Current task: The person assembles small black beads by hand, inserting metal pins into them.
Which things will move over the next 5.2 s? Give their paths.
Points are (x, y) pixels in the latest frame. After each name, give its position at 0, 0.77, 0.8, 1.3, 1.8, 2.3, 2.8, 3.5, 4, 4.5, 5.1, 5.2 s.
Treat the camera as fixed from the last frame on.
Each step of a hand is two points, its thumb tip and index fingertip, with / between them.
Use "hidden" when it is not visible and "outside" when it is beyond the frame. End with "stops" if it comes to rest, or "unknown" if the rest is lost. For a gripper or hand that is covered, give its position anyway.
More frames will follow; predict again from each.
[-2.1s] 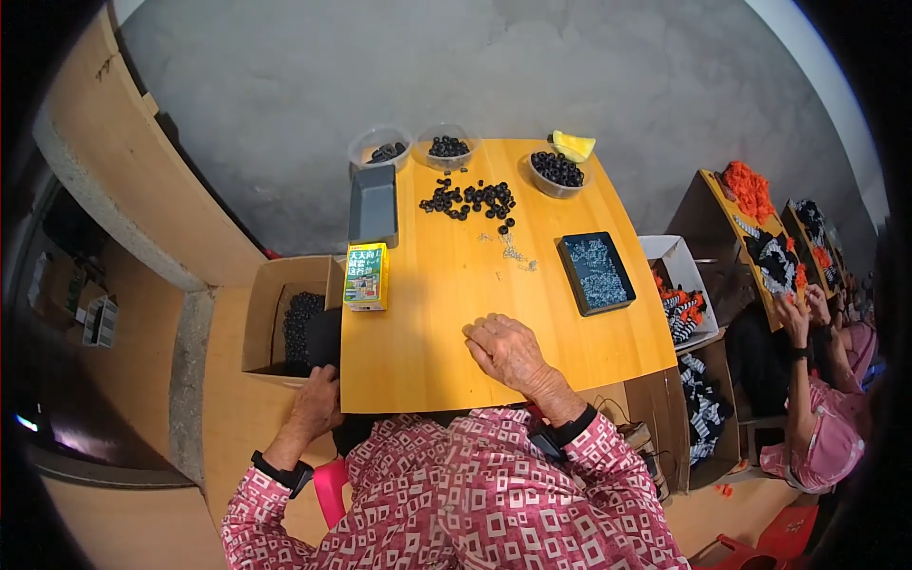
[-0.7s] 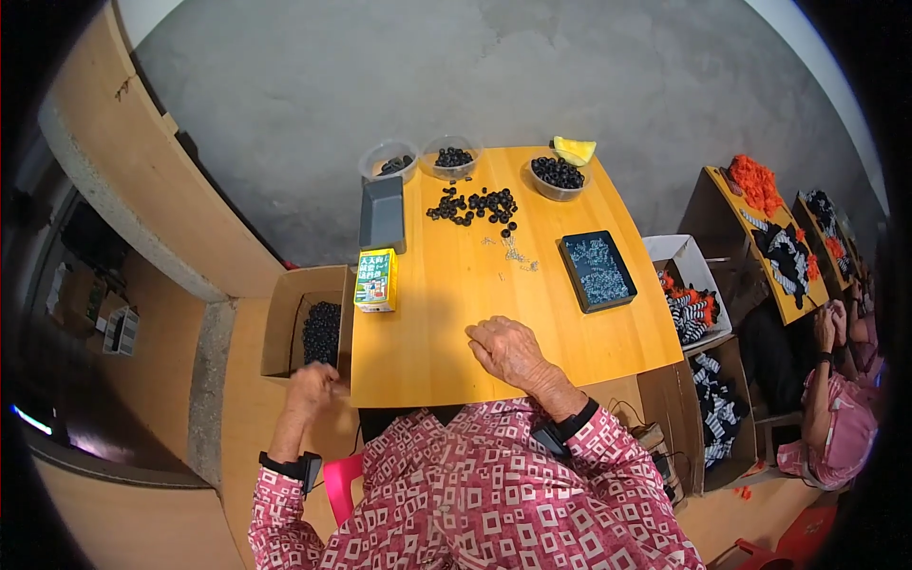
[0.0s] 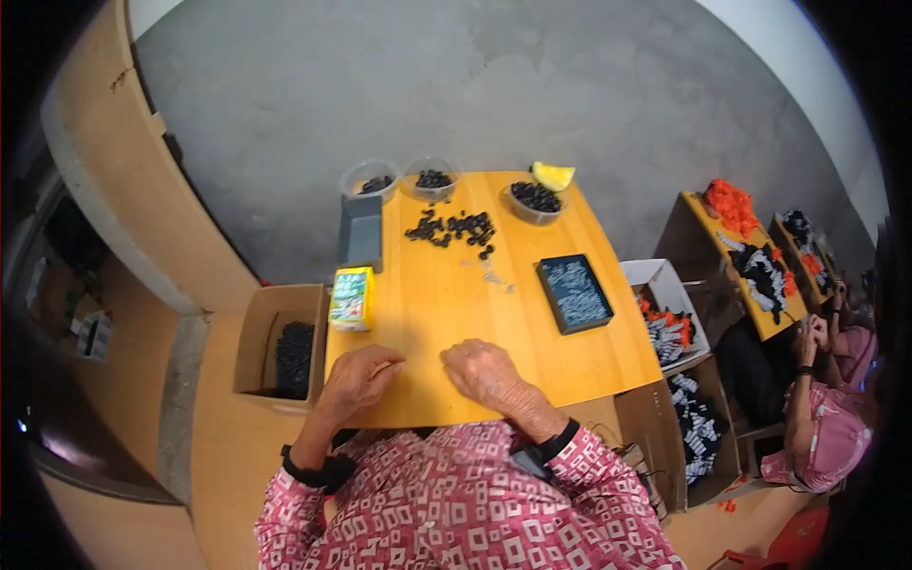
round black bead: (490, 248) (491, 249) (492, 248) (441, 330) (437, 344) (442, 346) (440, 345) (442, 348) (440, 358) stops
left hand: (397, 369)/(398, 359) (428, 363)/(430, 359) (428, 363)/(429, 359) (426, 332)/(442, 333) (431, 342)/(442, 345) (438, 350)/(443, 345) (438, 349)/(449, 349) (440, 354)/(446, 353) (437, 359)/(442, 353) stops
right hand: (451, 371)/(454, 366) (497, 252)/(496, 245) (498, 252)/(497, 244) (455, 340)/(449, 320) (452, 358)/(446, 336) (456, 356)/(451, 337) (452, 358)/(450, 338) (454, 361)/(452, 340) (450, 365)/(444, 350) (478, 296)/(480, 289) (475, 308)/(478, 304) (477, 311)/(476, 309)

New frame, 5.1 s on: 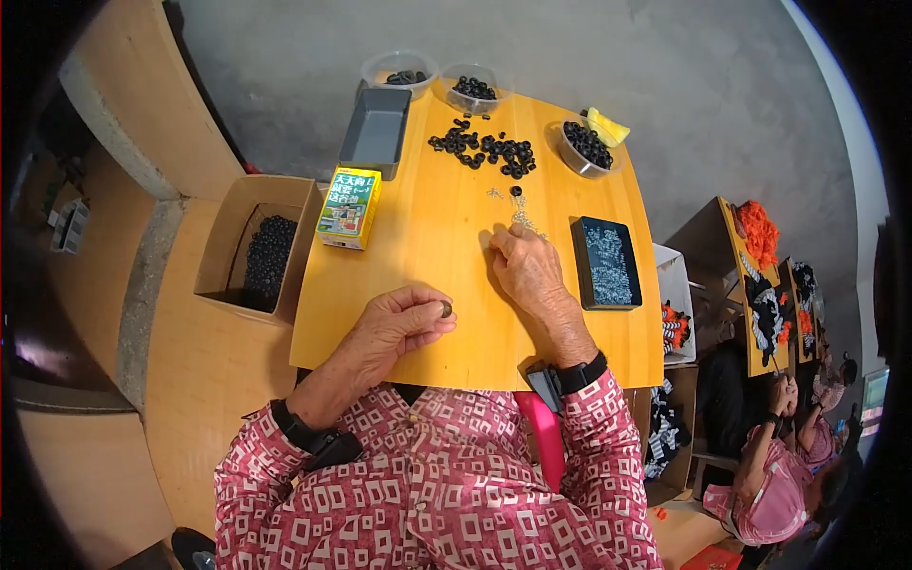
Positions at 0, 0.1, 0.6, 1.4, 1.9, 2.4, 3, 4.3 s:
round black bead: (445, 308) (444, 307) (452, 306) (457, 308) (449, 304) (427, 295) (422, 290) (422, 306)
small metal pin: hidden hidden (475, 286) (465, 309) hidden hidden hidden hidden
left hand: (437, 304)/(444, 302) (436, 303)/(443, 299) (441, 304)/(447, 297) (444, 310)/(455, 301) (437, 306)/(447, 294) (418, 292)/(427, 285) (413, 289)/(423, 284) (412, 304)/(424, 300)
right hand: (495, 248)/(499, 244) (497, 252)/(496, 250) (484, 289)/(482, 280) (470, 322)/(472, 308) (483, 297)/(484, 278) (546, 159)/(544, 154) (491, 130)/(490, 126) (491, 124)/(503, 126)

